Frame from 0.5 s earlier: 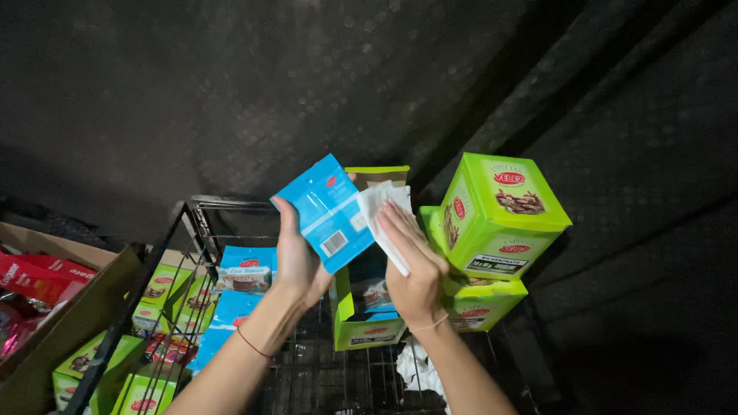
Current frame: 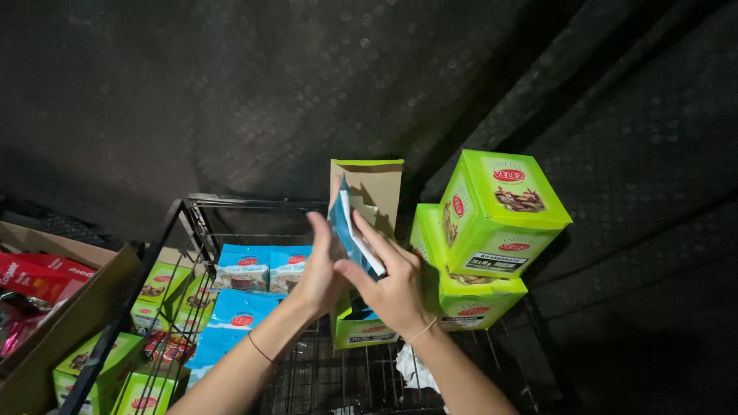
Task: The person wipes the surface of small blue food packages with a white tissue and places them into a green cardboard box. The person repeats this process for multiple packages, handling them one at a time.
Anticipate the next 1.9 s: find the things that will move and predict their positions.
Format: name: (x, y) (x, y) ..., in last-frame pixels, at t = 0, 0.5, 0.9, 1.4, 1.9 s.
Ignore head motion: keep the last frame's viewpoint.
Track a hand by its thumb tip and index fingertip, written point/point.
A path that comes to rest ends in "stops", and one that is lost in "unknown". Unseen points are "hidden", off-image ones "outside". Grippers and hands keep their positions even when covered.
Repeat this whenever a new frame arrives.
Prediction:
small blue food package: (348, 231) (372, 229) (388, 238) (373, 275) (370, 284)
white tissue: (362, 236) (421, 228) (428, 223) (396, 268) (387, 254)
left hand: (308, 215)/(355, 191) (360, 228)/(349, 194) (341, 230)/(335, 213) (339, 245)/(343, 213) (336, 250)/(344, 224)
right hand: (336, 269)/(356, 215) (390, 227)/(398, 214) (408, 225)/(413, 201) (381, 266)/(376, 257) (381, 271)/(372, 258)

